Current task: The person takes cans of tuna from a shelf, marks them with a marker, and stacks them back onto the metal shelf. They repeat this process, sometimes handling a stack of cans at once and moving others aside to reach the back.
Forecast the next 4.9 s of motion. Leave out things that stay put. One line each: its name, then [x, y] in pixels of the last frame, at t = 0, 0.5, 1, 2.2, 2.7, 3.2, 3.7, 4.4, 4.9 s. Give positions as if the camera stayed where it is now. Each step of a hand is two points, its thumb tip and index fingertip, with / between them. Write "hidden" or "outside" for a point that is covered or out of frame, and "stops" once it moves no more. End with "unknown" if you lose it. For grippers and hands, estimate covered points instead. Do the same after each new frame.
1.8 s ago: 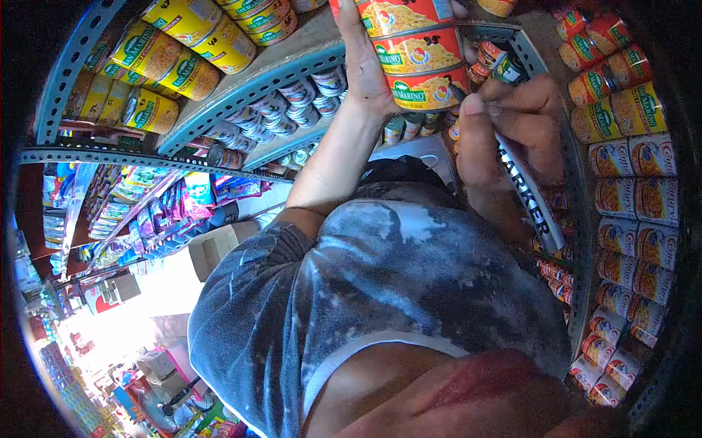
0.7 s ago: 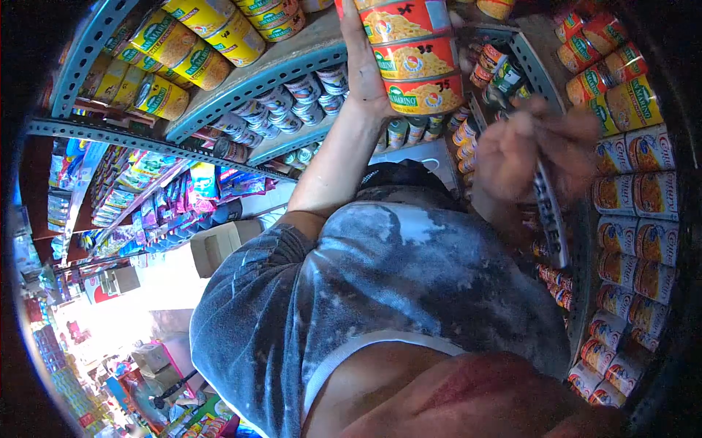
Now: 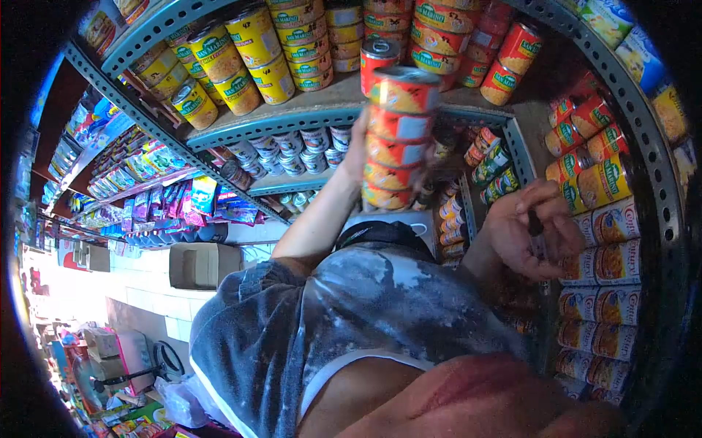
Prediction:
white marker with black tip: [537, 237] [524, 177] [474, 146] [515, 171] [528, 194] [524, 206] [546, 195] [537, 213] [529, 212]
tall stack of red tuna cans: [397, 140] [307, 151] [316, 142] [398, 116] [464, 118] [479, 125] [508, 116] [538, 104] [562, 97]
left hand: [354, 105]/[421, 118] [277, 140]/[317, 118] [268, 133]/[332, 114] [347, 96]/[403, 96] [426, 88]/[477, 106] [442, 89]/[501, 112] [493, 91]/[503, 84] [535, 92]/[525, 63] [573, 103]/[555, 61]
right hand: [557, 263]/[552, 221] [516, 147]/[532, 137] [442, 124]/[442, 111] [494, 135]/[503, 129] [514, 166]/[542, 161] [515, 179]/[538, 181] [539, 164]/[558, 171] [521, 183]/[545, 186] [510, 184]/[528, 184]

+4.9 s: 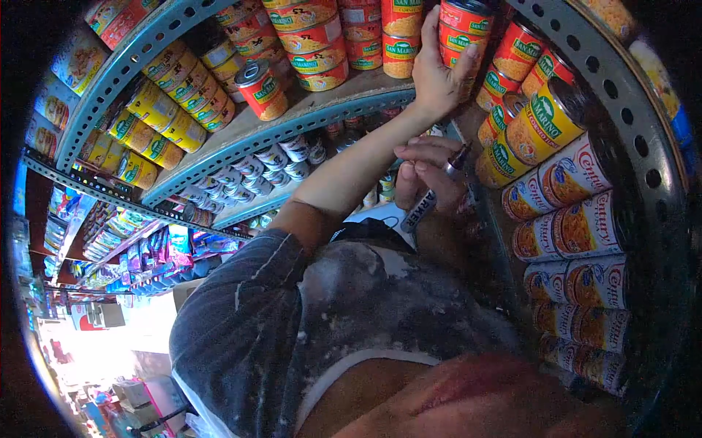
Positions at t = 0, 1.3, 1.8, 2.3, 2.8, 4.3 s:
white marker with black tip: [432, 195] [447, 189] [454, 128] [420, 91] [263, 159] [173, 179]
left hand: [476, 43]/[440, 4] [457, 61]/[445, 46] [404, 87]/[407, 69] [323, 112]/[328, 102] [289, 183]/[256, 145] [170, 215]/[163, 193]
right hand: [404, 167]/[415, 163] [420, 159]/[432, 155] [439, 95]/[447, 86] [410, 61]/[425, 46] [265, 132]/[258, 91] [294, 83]/[322, 42]

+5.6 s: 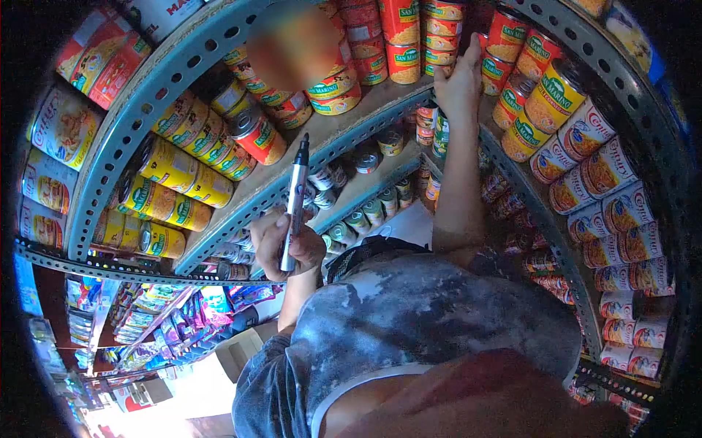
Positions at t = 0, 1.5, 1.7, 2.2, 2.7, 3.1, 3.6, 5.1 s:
white marker with black tip: [295, 204] [348, 132] [381, 118] [363, 134] [287, 187] hidden hidden hidden
tall stack of red tuna cans: [442, 38] [462, 49] [462, 56] [405, 113] [317, 159] [261, 200] [231, 227] [224, 230]
left hand: [298, 251]/[271, 226] [365, 126]/[365, 129] [404, 119]/[390, 113] [408, 167]/[373, 107] [342, 208]/[302, 161] [289, 241]/[255, 195] [258, 263]/[232, 222] [245, 273]/[222, 225]
right hand: [438, 67]/[478, 38] [435, 74]/[474, 51] [434, 91]/[470, 62] [385, 170]/[412, 111] [325, 226]/[334, 154] [305, 184]/[307, 133] [316, 104]/[324, 100] [289, 114]/[297, 93]

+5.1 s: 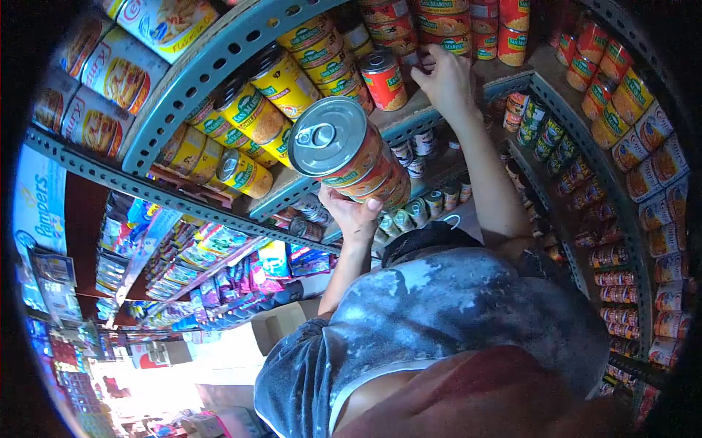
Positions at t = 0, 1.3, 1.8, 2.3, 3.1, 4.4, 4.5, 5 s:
white marker with black tip: hidden hidden hidden [529, 86] [474, 95] [457, 121] [452, 120] [448, 99]
tall stack of red tuna cans: [349, 155] [402, 114] [524, 82] [558, 58] [552, 31] [536, 46] stops
short stack of red tuna cans: hidden hidden hidden hidden hidden [545, 15] [549, 15] [559, 18]
left hand: [374, 202]/[335, 158] [441, 153]/[393, 118] [539, 116]/[499, 78] [530, 72]/[522, 64] [434, 82]/[478, 62] [439, 107]/[465, 90] [433, 110]/[459, 92] [444, 67]/[455, 72]
right hand: [415, 67]/[424, 50] [470, 128]/[469, 49] [543, 136]/[564, 70] [546, 98]/[576, 62] [528, 44]/[568, 29] [534, 7]/outside [531, 10]/outside [535, 14]/[578, 11]

